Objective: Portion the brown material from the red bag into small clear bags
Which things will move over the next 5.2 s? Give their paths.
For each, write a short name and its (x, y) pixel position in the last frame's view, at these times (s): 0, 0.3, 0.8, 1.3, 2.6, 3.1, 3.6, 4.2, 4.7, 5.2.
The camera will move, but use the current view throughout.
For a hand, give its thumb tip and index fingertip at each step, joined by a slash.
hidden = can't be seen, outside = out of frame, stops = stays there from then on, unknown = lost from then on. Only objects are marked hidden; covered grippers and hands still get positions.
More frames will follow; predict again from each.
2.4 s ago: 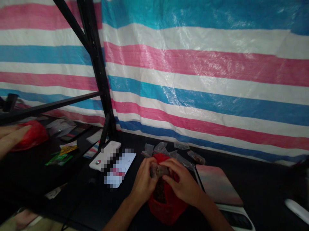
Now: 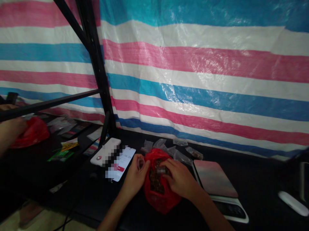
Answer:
small clear plastic bag: (141, 165) (142, 172) (141, 172) (144, 176) (143, 175) (144, 180) (142, 177) (152, 201) (142, 189) (145, 180)
small clear scoop cup: (161, 171) (161, 171) (161, 169) (162, 173) (157, 169) (150, 178) (160, 167) (166, 181) (169, 176) (165, 172)
left hand: (149, 160)/(145, 161) (151, 169)/(145, 170) (151, 168)/(147, 169) (152, 172)/(150, 171) (150, 172)/(148, 166) (151, 179)/(151, 170) (150, 172)/(148, 170) (157, 192)/(153, 196) (151, 185)/(145, 188) (154, 180)/(151, 180)
right hand: (168, 175)/(159, 168) (166, 176)/(158, 169) (166, 173)/(159, 167) (165, 178)/(156, 172) (159, 174)/(155, 166) (156, 182)/(146, 173) (162, 171)/(157, 165) (172, 186)/(161, 181) (176, 185)/(167, 179) (167, 177)/(159, 169)

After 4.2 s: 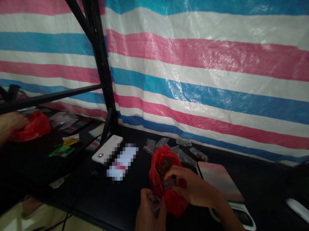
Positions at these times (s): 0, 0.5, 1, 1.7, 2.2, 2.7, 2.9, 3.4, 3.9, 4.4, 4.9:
small clear plastic bag: (154, 203) (144, 190) (148, 182) (149, 174) (153, 179) (147, 177) (145, 174) (155, 158) (154, 158) (156, 158) (159, 162)
small clear scoop cup: (169, 183) (173, 179) (168, 173) (166, 166) (159, 176) (168, 164) (170, 167) (171, 167) (171, 166) (172, 161) (168, 161)
left hand: (160, 194)/(156, 198) (155, 187)/(148, 190) (157, 182)/(154, 181) (157, 172)/(153, 166) (160, 179)/(159, 170) (155, 173)/(151, 169) (153, 169)/(149, 169) (165, 158)/(160, 157) (163, 155)/(159, 157) (161, 157)/(159, 149) (165, 164)/(164, 155)
right hand: (176, 189)/(165, 183) (180, 188)/(171, 181) (171, 179)/(163, 170) (169, 171)/(164, 163) (164, 182)/(153, 171) (172, 169)/(167, 164) (175, 172)/(168, 167) (176, 171)/(167, 164) (176, 170)/(168, 162) (175, 165)/(169, 157) (171, 165)/(166, 157)

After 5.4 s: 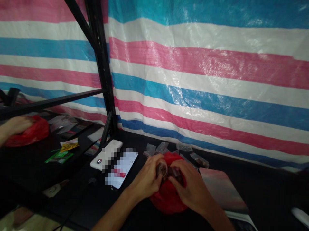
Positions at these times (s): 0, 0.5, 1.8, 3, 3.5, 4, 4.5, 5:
small clear plastic bag: (161, 169) (164, 173) (168, 173) (168, 171) (168, 172) (166, 170) (168, 172) (168, 173)
small clear scoop cup: (173, 172) (175, 171) (180, 169) (177, 171) (177, 172) stops
left hand: (159, 173)/(164, 158) (163, 176)/(170, 169) (165, 174)/(176, 166) (165, 172)/(176, 162) (165, 174)/(175, 161) (166, 174)/(173, 162) (165, 173)/(175, 163) (164, 173)/(175, 160)
right hand: (172, 176)/(170, 169) (177, 171)/(176, 169) (182, 173)/(174, 167) (180, 177)/(173, 167) (179, 176)/(174, 168) (182, 178)/(174, 171) (180, 179)/(173, 169) (178, 181)/(172, 171)

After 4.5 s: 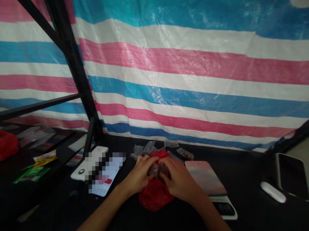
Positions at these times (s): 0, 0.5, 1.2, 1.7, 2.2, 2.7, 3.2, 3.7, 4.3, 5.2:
small clear plastic bag: (154, 171) (154, 172) (148, 161) (152, 166) (155, 166) (209, 180) (208, 182) (208, 182) (208, 180) (162, 174)
left hand: (152, 172)/(161, 161) (151, 172)/(161, 158) (152, 163)/(152, 150) (156, 172)/(153, 151) (158, 162)/(157, 159) (154, 162)/(158, 163) (155, 164)/(160, 165) (150, 164)/(157, 154) (147, 163)/(154, 162) (160, 181)/(165, 165)
right hand: (165, 175)/(158, 167) (164, 178)/(157, 169) (166, 176)/(158, 169) (160, 165)/(158, 166) (161, 160)/(161, 163) (201, 161)/(200, 164) (226, 172)/(222, 168) (172, 206)/(166, 187) (208, 182)/(208, 168) (166, 177)/(160, 165)

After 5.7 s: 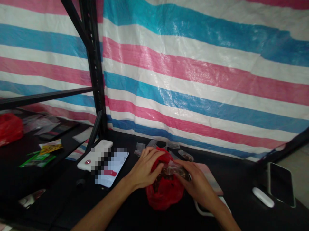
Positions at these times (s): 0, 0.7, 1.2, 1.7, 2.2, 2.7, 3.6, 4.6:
small clear plastic bag: (177, 171) (202, 176) (204, 178) (204, 176) (198, 169) (172, 172) (206, 179) (206, 184)
left hand: (162, 165)/(167, 155) (158, 158)/(164, 155) (154, 154)/(160, 154) (154, 154)/(159, 154) (155, 155)/(161, 156) (152, 152)/(157, 153) (154, 153)/(159, 155) (154, 154)/(159, 156)
right hand: (178, 174)/(174, 162) (206, 175)/(204, 161) (215, 169)/(211, 164) (201, 177)/(199, 164) (194, 170)/(191, 157) (171, 174)/(164, 161) (213, 177)/(213, 163) (224, 178)/(217, 173)

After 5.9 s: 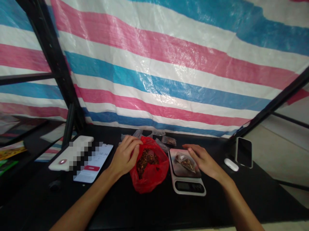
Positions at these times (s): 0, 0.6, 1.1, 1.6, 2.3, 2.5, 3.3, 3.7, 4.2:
small clear plastic bag: (186, 164) (172, 153) (155, 157) (156, 157) (189, 161) (189, 165) (189, 165) (189, 162) (161, 142)
left hand: (137, 146)/(143, 146) (186, 196)/(180, 186) (159, 184)/(164, 186) (132, 137)/(136, 139) (133, 137)/(136, 140) (134, 138)/(137, 141) (141, 142)/(145, 139) (138, 141)/(143, 139) (153, 149)/(154, 147)
right hand: (187, 149)/(182, 146) (171, 156)/(166, 147) (157, 159)/(147, 150) (157, 159)/(149, 152) (186, 161)/(183, 150) (200, 157)/(199, 148) (206, 159)/(202, 158) (189, 162)/(189, 152) (160, 145)/(162, 145)

